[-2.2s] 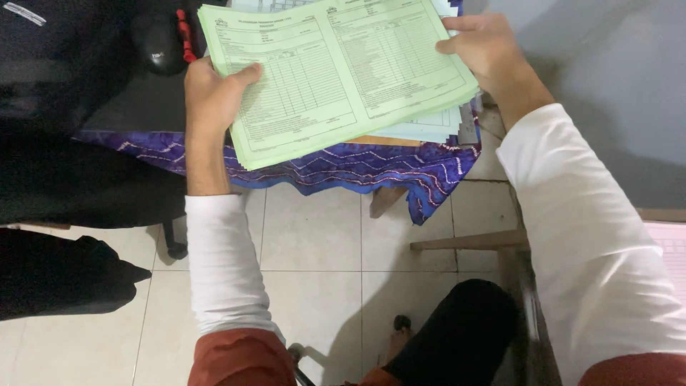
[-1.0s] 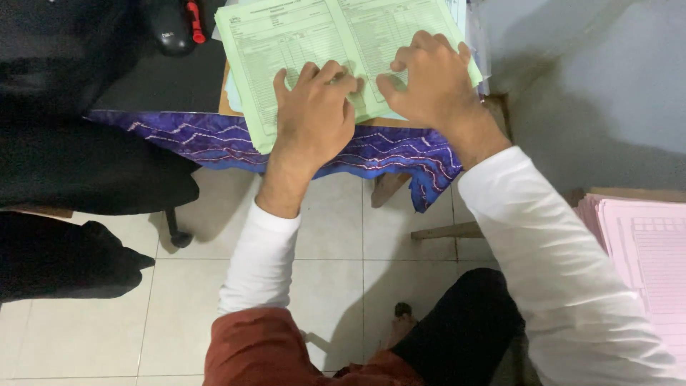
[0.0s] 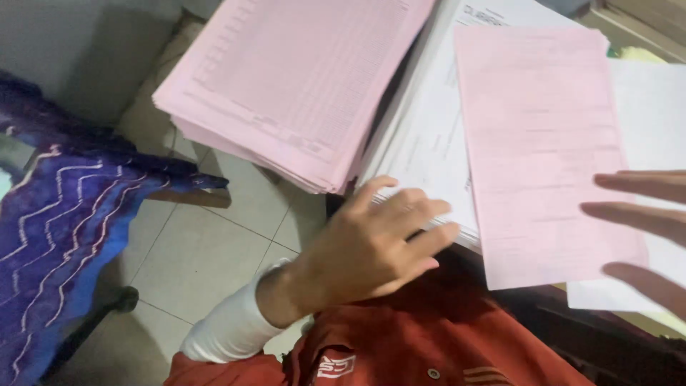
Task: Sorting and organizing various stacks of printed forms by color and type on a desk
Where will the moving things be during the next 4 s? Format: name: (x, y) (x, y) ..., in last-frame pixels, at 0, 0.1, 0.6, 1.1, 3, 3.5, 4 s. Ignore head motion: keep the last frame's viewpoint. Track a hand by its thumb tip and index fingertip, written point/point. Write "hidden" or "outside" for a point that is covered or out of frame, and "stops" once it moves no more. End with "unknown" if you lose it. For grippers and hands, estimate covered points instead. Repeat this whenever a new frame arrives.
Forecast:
pink sheet with faint print: (544, 155) (544, 155) (466, 147) (266, 97) (263, 80) (264, 83) (257, 85)
left hand: (438, 262)/(451, 229) (476, 237)/(490, 235) (438, 221)/(444, 219) (94, 136)/(116, 142) unknown
right hand: (609, 262)/(588, 201) (566, 295)/(553, 216) (527, 250)/(528, 228) (337, 263)/(333, 215) outside outside outside

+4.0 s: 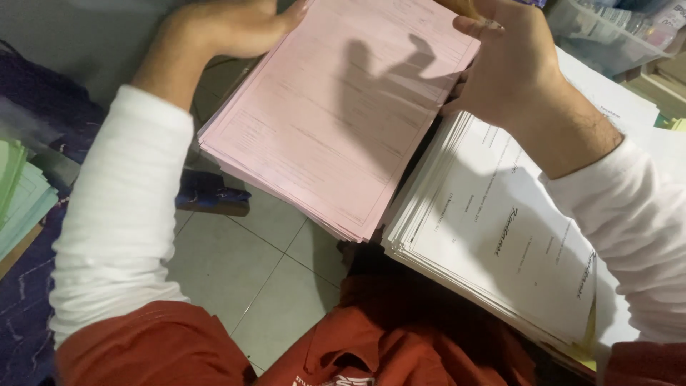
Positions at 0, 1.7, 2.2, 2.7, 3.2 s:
white form with logos and tables: (638, 263) outside outside outside (667, 288)
right hand: (476, 11)/(459, 21) outside/(685, 342) outside outside outside

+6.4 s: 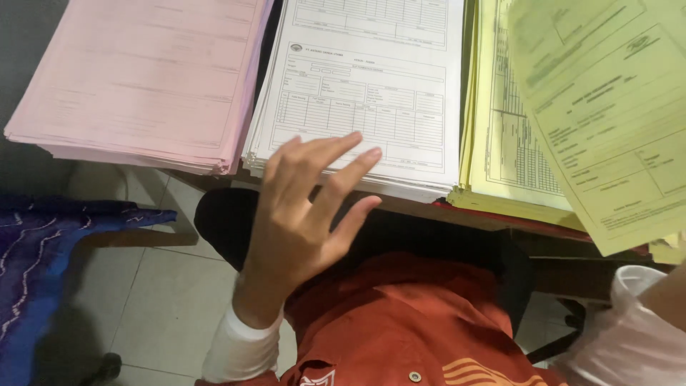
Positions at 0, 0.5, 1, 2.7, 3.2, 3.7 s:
yellow form with boxed sections: hidden (580, 76) (575, 109) (570, 103) stops
pink form with dark print: hidden hidden outside outside outside (583, 131)
left hand: (380, 196)/(368, 153) (542, 220)/(556, 218) (508, 188)/(509, 189) (514, 237)/(506, 227) (448, 245)/(448, 236) (461, 280)/(440, 218)

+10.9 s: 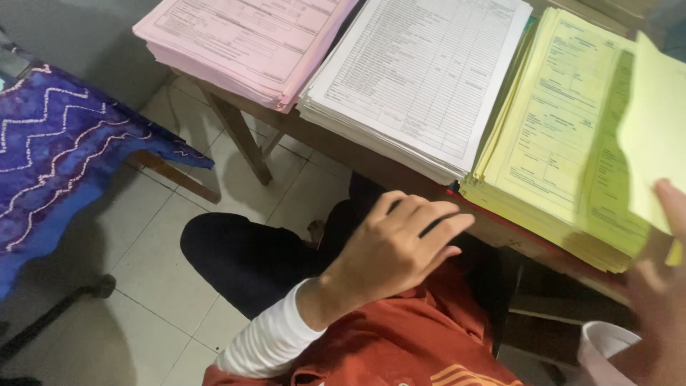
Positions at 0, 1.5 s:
yellow form with dense grid: (656, 129) (612, 103)
left hand: (460, 244)/(470, 216) (518, 169)/(531, 165)
right hand: (656, 242)/(665, 188) (674, 235)/outside

